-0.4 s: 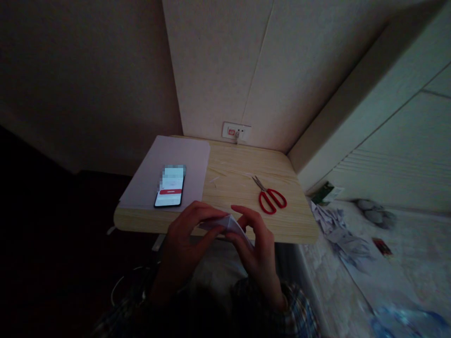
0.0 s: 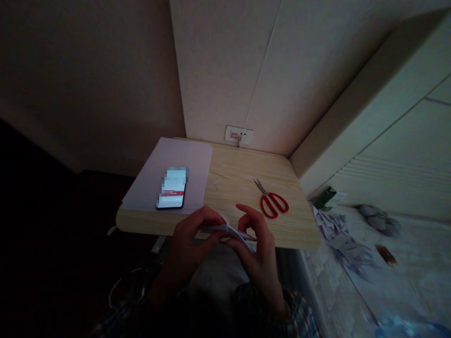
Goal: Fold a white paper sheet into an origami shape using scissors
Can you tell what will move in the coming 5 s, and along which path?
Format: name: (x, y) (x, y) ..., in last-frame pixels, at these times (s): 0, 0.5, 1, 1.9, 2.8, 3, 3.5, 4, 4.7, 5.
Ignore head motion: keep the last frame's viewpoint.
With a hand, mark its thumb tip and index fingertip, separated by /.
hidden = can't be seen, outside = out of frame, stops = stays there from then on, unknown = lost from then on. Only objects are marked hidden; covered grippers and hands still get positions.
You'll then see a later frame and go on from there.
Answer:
folded white paper: (228, 230) (231, 229) (226, 228) (223, 222) (226, 225) (226, 225) (233, 221) (228, 224) (226, 231) (229, 234)
left hand: (222, 230)/(222, 229) (222, 225)/(222, 224) (224, 225)/(216, 229) (228, 220)/(222, 226) (229, 233)/(229, 210) (229, 235)/(228, 208) (228, 236)/(229, 209) (223, 227)/(218, 218) (219, 227)/(224, 219) (225, 229)/(224, 227)
right hand: (226, 233)/(236, 209) (240, 222)/(240, 232) (234, 223)/(237, 226) (228, 231)/(229, 235) (227, 234)/(231, 231) (231, 232)/(232, 228) (239, 227)/(240, 203) (229, 226)/(237, 212) (226, 226)/(227, 229) (237, 224)/(238, 235)

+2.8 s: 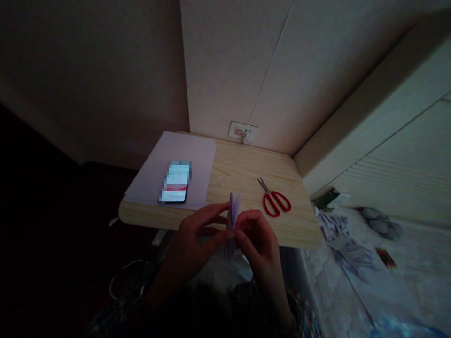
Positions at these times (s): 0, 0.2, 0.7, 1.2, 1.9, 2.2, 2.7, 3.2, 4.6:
folded white paper: (232, 222) (232, 221) (238, 217) (233, 220) (231, 228) (234, 230) (230, 233) (233, 231) (237, 230)
left hand: (234, 230)/(235, 206) (235, 232)/(233, 205) (233, 232)/(235, 205) (228, 223)/(223, 214) (224, 223)/(229, 216) (230, 225)/(229, 224) (224, 222)/(224, 231) (231, 223)/(231, 229) (227, 222)/(227, 228)
right hand: (233, 230)/(237, 227) (237, 228)/(238, 225) (244, 224)/(246, 200) (234, 222)/(242, 209) (232, 223)/(232, 226) (242, 220)/(243, 232) (236, 222)/(235, 229) (240, 221)/(243, 235) (240, 222)/(240, 229)

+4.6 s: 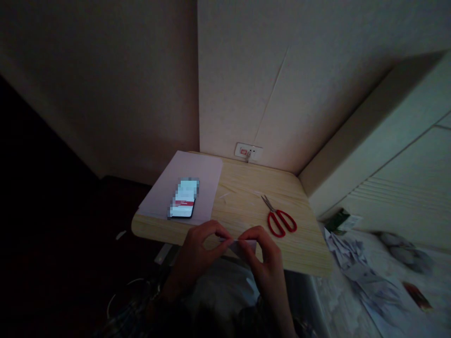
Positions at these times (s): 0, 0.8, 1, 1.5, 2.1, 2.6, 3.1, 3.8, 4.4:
folded white paper: (238, 247) (239, 245) (239, 247) (233, 240) (235, 239) (236, 238) (239, 238) (235, 237) (232, 236)
left hand: (230, 238)/(230, 244) (223, 231)/(222, 236) (223, 230)/(224, 238) (225, 230)/(225, 236) (221, 224)/(218, 228) (221, 223)/(219, 227) (225, 230)/(227, 225) (229, 238)/(226, 220) (232, 239)/(225, 220)
right hand: (241, 239)/(242, 246) (244, 238)/(245, 246) (245, 237)/(245, 246) (239, 240)/(240, 240) (245, 236)/(236, 243) (245, 235)/(236, 240) (246, 236)/(247, 226) (242, 238)/(244, 226) (233, 245)/(234, 231)

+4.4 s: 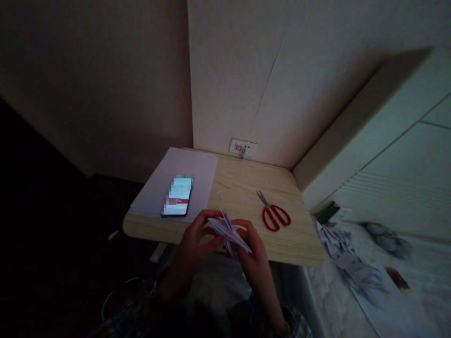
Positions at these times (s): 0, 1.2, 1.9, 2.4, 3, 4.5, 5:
folded white paper: (228, 233) (228, 228) (226, 228) (233, 232) (233, 241) (225, 227) (221, 231)
left hand: (227, 235)/(219, 217) (227, 237)/(228, 221) (226, 236)/(228, 221) (230, 246)/(231, 226) (225, 237)/(224, 239) (219, 228)/(216, 227) (219, 225)/(218, 223)
right hand: (228, 241)/(229, 227) (233, 233)/(232, 221) (227, 237)/(231, 222) (241, 232)/(236, 229) (243, 232)/(238, 231) (251, 229)/(246, 224) (249, 231)/(244, 226)

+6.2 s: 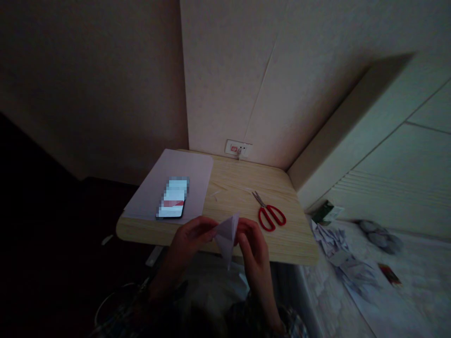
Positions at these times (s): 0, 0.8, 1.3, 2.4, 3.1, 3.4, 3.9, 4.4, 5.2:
folded white paper: (225, 237) (216, 243) (221, 241) (220, 229) (228, 234) (224, 229) stops
left hand: (218, 231)/(216, 227) (216, 231)/(210, 234) (218, 233)/(218, 229) (219, 231)/(218, 215) (222, 237)/(222, 222) (204, 221)/(206, 223) (198, 224)/(202, 222) (218, 251)/(213, 206) (208, 234)/(213, 214)
right hand: (239, 233)/(235, 225) (225, 239)/(221, 253) (233, 236)/(224, 245) (229, 238)/(230, 225) (241, 231)/(236, 239) (246, 230)/(243, 241) (247, 232)/(241, 243) (251, 229)/(245, 224) (238, 240)/(238, 223)

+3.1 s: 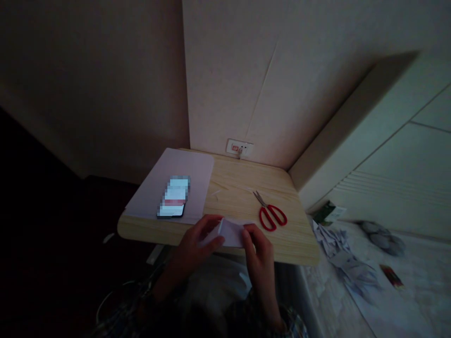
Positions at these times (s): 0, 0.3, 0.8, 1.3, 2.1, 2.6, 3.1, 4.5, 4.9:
folded white paper: (228, 233) (225, 228) (223, 228) (229, 226) (225, 227) (226, 226) (227, 250) (230, 235) (226, 229)
left hand: (223, 236)/(223, 221) (204, 220)/(207, 221) (198, 223)/(202, 221) (219, 250)/(214, 205) (209, 233)/(214, 213) (214, 231)/(214, 210) (218, 245)/(224, 214) (219, 233)/(223, 217) (218, 231)/(216, 210)
right hand: (242, 230)/(236, 238) (247, 229)/(244, 240) (248, 231)/(242, 242) (251, 228)/(246, 224) (239, 238)/(239, 222) (238, 235)/(235, 235) (242, 240)/(239, 243) (246, 233)/(251, 233) (241, 235)/(242, 232)

